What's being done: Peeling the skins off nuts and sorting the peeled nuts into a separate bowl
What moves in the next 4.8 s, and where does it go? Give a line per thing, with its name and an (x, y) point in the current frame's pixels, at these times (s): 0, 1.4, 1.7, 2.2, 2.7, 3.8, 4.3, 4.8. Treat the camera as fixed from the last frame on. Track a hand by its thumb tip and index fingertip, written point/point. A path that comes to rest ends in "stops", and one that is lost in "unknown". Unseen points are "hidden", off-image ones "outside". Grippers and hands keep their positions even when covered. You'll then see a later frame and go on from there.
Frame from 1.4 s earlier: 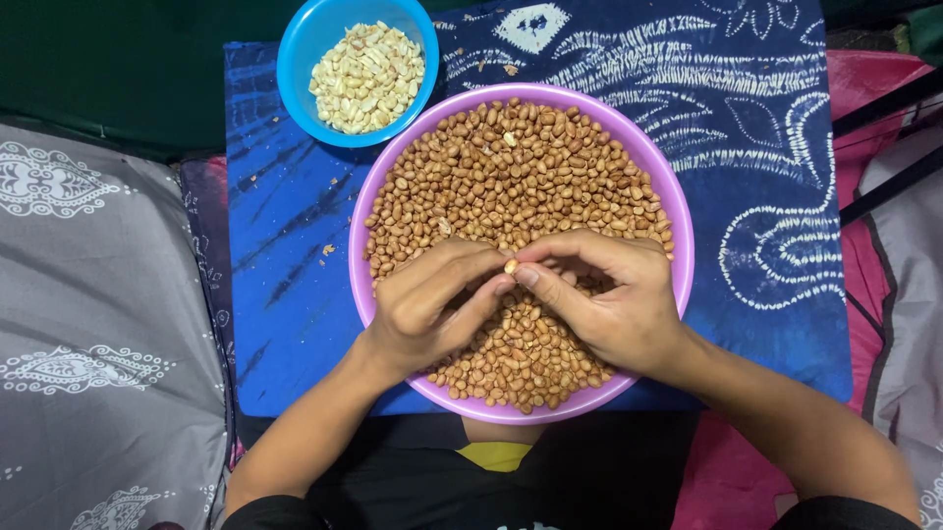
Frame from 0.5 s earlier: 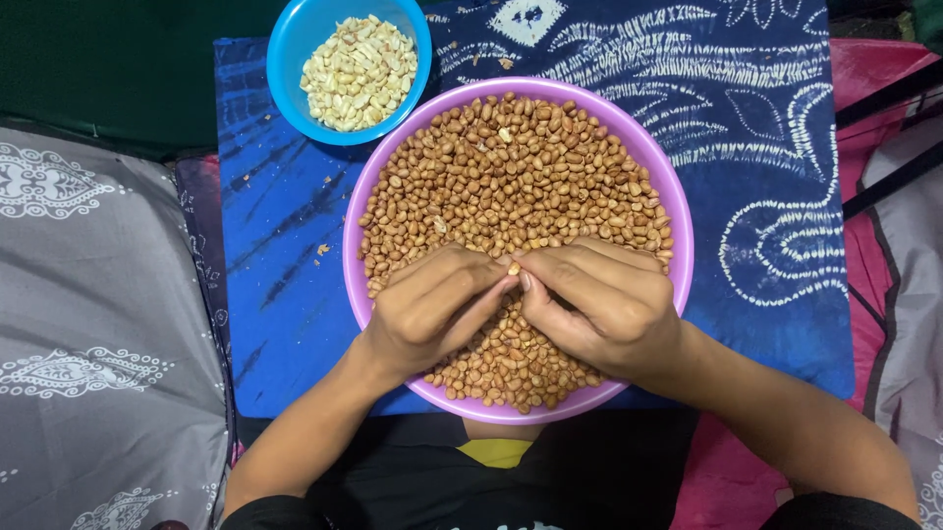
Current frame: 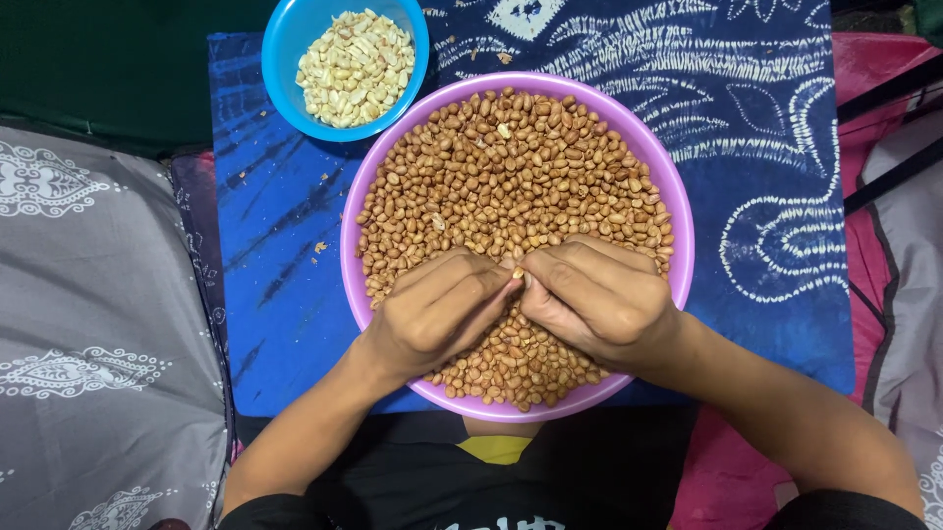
left hand: (510, 281)/(516, 282) (503, 278)/(516, 266) (514, 290)/(524, 278) (498, 282)/(510, 267) (501, 275)/(507, 262) (504, 287)/(508, 277) (511, 290)/(510, 287) (512, 295)/(508, 290)
right hand: (527, 269)/(518, 274) (533, 271)/(518, 265) (543, 261)/(539, 273) (536, 273)/(523, 273) (536, 274)/(529, 273) (528, 288)/(524, 276) (528, 283)/(521, 284) (527, 284)/(519, 284)

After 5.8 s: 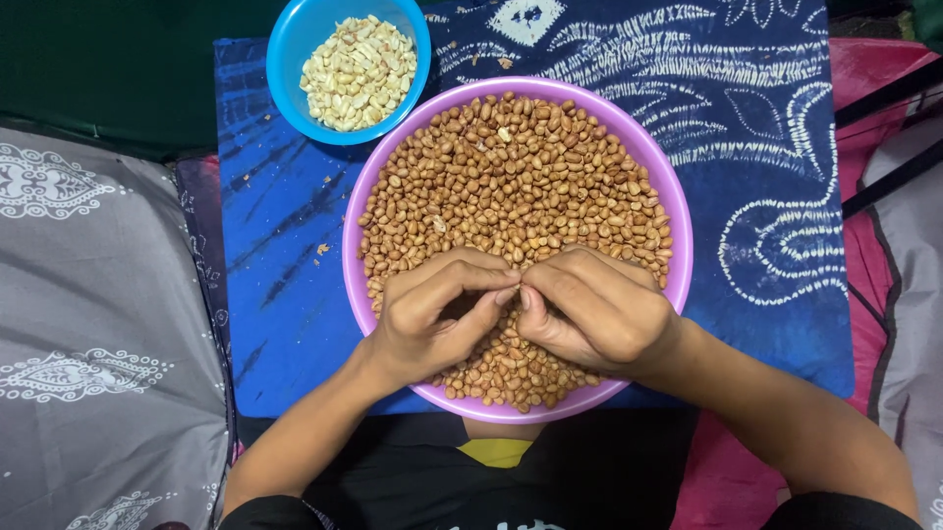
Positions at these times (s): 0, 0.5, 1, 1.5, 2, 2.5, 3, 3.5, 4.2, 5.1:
right hand: (527, 285)/(522, 285) (546, 276)/(531, 286) (537, 279)/(532, 274) (531, 289)/(529, 288) (534, 283)/(529, 282) (537, 279)/(540, 284) (532, 283)/(525, 284) (537, 287)/(528, 281) (533, 293)/(525, 289) (543, 293)/(536, 285)

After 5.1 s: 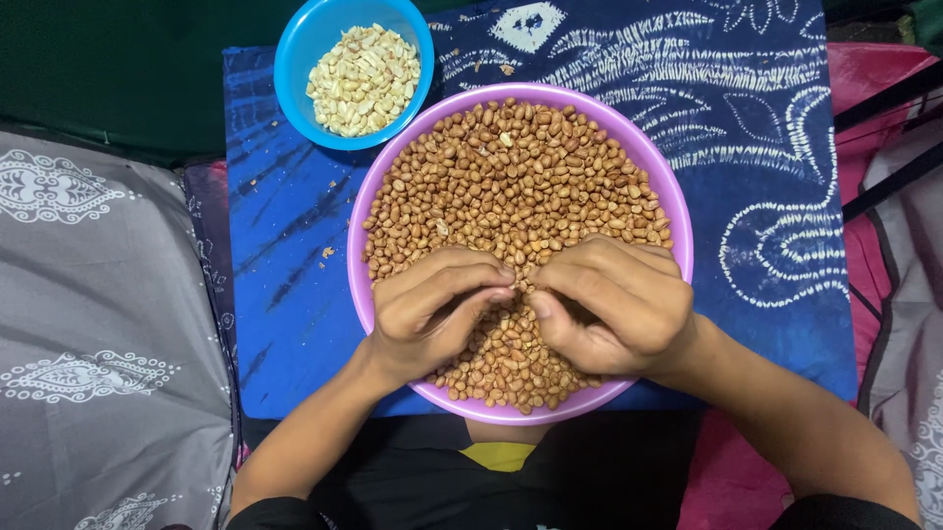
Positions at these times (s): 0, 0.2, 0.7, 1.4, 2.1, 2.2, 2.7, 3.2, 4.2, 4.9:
pale, partly peeled peanut: (514, 289) (520, 290) (519, 295) (519, 290) (519, 305) (519, 303) (520, 309) (518, 301) (516, 287) (517, 291)
left hand: (495, 287)/(505, 279) (501, 289)/(512, 284) (502, 296)/(514, 298) (502, 291)/(507, 287) (503, 301)/(513, 306) (501, 301)/(511, 306) (504, 305)/(515, 313) (495, 298)/(509, 293) (494, 287)/(509, 287) (495, 291)/(511, 298)
right hand: (541, 296)/(535, 288) (536, 289)/(532, 292) (531, 294)/(519, 286) (531, 292)/(530, 290) (529, 304)/(522, 303) (532, 303)/(522, 303) (527, 310)/(516, 307) (572, 258)/(569, 284) (530, 284)/(516, 280) (531, 288)/(516, 281)

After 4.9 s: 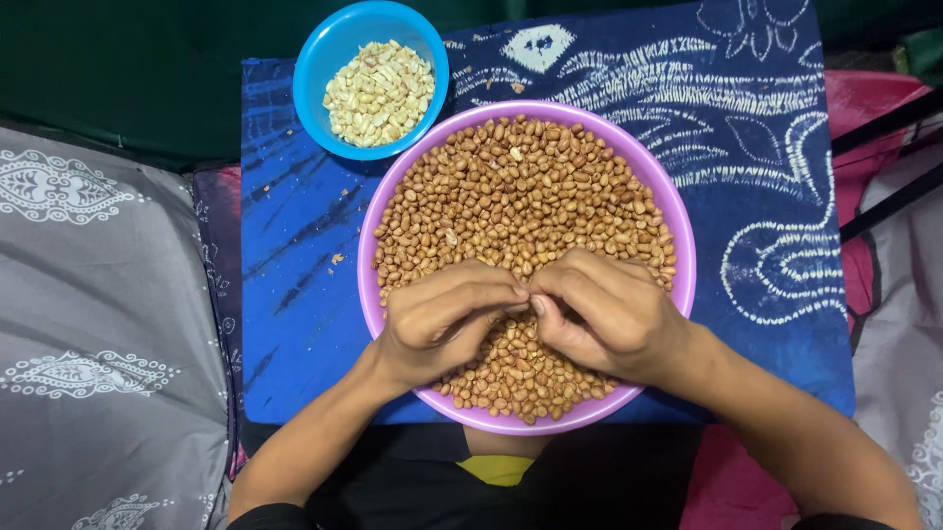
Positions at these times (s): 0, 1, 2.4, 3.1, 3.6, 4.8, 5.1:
pale, partly peeled peanut: (528, 299) (528, 293) (526, 294) (532, 300) (524, 295) (504, 300) (482, 265)
left hand: (506, 298)/(521, 305) (509, 296)/(524, 291) (511, 303)/(522, 298) (514, 297)/(530, 301) (512, 294)/(520, 289) (501, 304)/(501, 292) (476, 269)/(475, 266)
right hand: (541, 296)/(527, 289) (545, 301)/(541, 300) (544, 295)/(532, 292) (536, 287)/(532, 293) (561, 266)/(569, 302) (521, 303)/(504, 295) (496, 271)/(485, 259)

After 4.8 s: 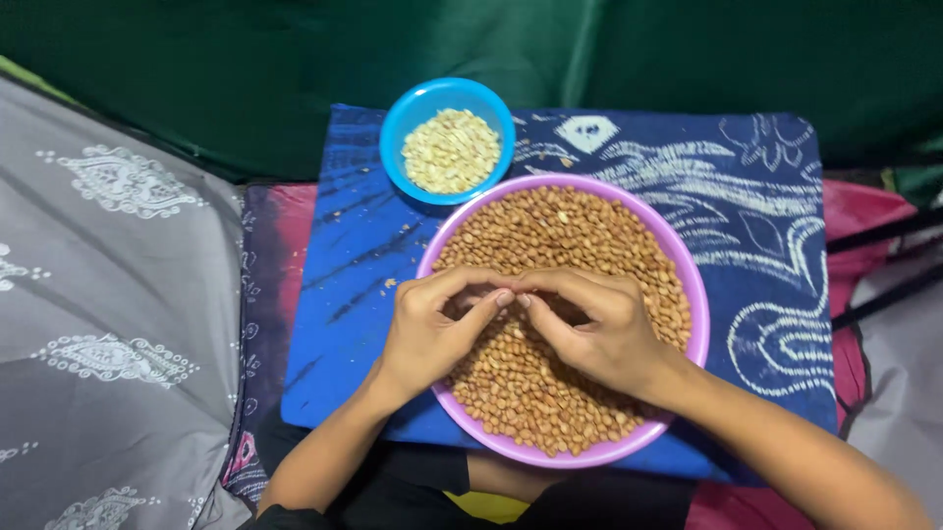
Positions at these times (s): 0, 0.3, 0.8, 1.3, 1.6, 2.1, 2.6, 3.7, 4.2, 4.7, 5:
pale, partly peeled peanut: (514, 293) (494, 265) hidden hidden hidden hidden hidden hidden hidden hidden hidden
left hand: (511, 297)/(512, 287) (490, 268)/(489, 265) (478, 276)/(464, 306) (474, 315)/(458, 276) (496, 290)/(487, 254) (502, 335)/(480, 252) (502, 280)/(524, 253) (492, 275)/(496, 271) (499, 306)/(507, 274) (471, 290)/(510, 269) (485, 291)/(493, 275)
right hand: (529, 296)/(515, 288) (507, 271)/(498, 260) (514, 257)/(509, 250) (586, 302)/(581, 263) (557, 309)/(555, 263) (568, 327)/(558, 259) (564, 290)/(551, 282) (551, 293)/(550, 277) (547, 292)/(551, 288) (541, 287)/(541, 277) (545, 278)/(541, 273)

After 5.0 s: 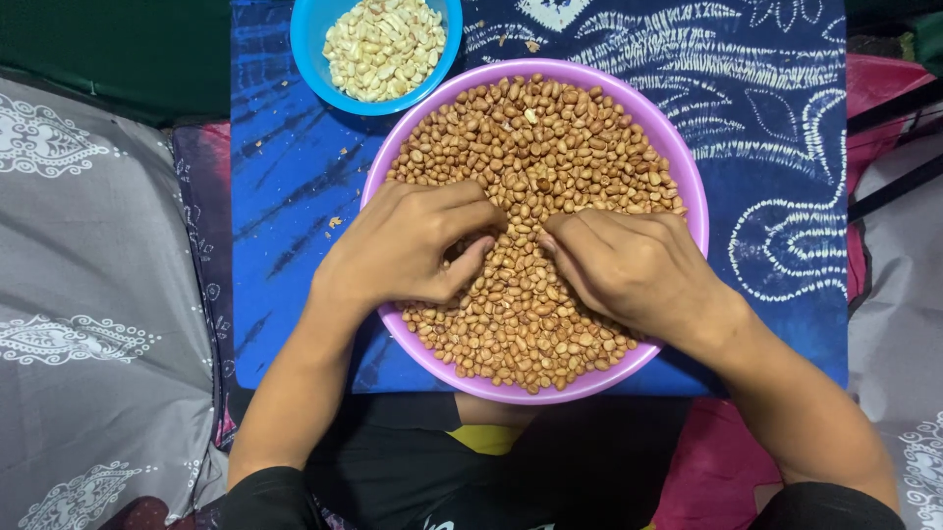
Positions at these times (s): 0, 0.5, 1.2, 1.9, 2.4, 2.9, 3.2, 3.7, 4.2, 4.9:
brown-skinned peanut: hidden hidden (531, 237) (539, 235) (538, 241) (539, 244) (540, 247) stops
left hand: (482, 248)/(491, 228) (491, 256)/(499, 237) (514, 252)/(518, 225) (526, 235)/(533, 223) (530, 248)/(539, 228) (524, 250)/(534, 239) (528, 254)/(535, 241) (519, 258)/(537, 246) (520, 259)/(534, 248) (535, 257)/(520, 268)
right hand: (555, 234)/(549, 228) (543, 249)/(536, 236) (544, 246)/(532, 227) (556, 241)/(543, 231) (555, 245)/(536, 239) (557, 249)/(542, 243) (558, 252)/(546, 245) (552, 269)/(531, 258) (554, 258)/(525, 260) (555, 258)/(546, 257)

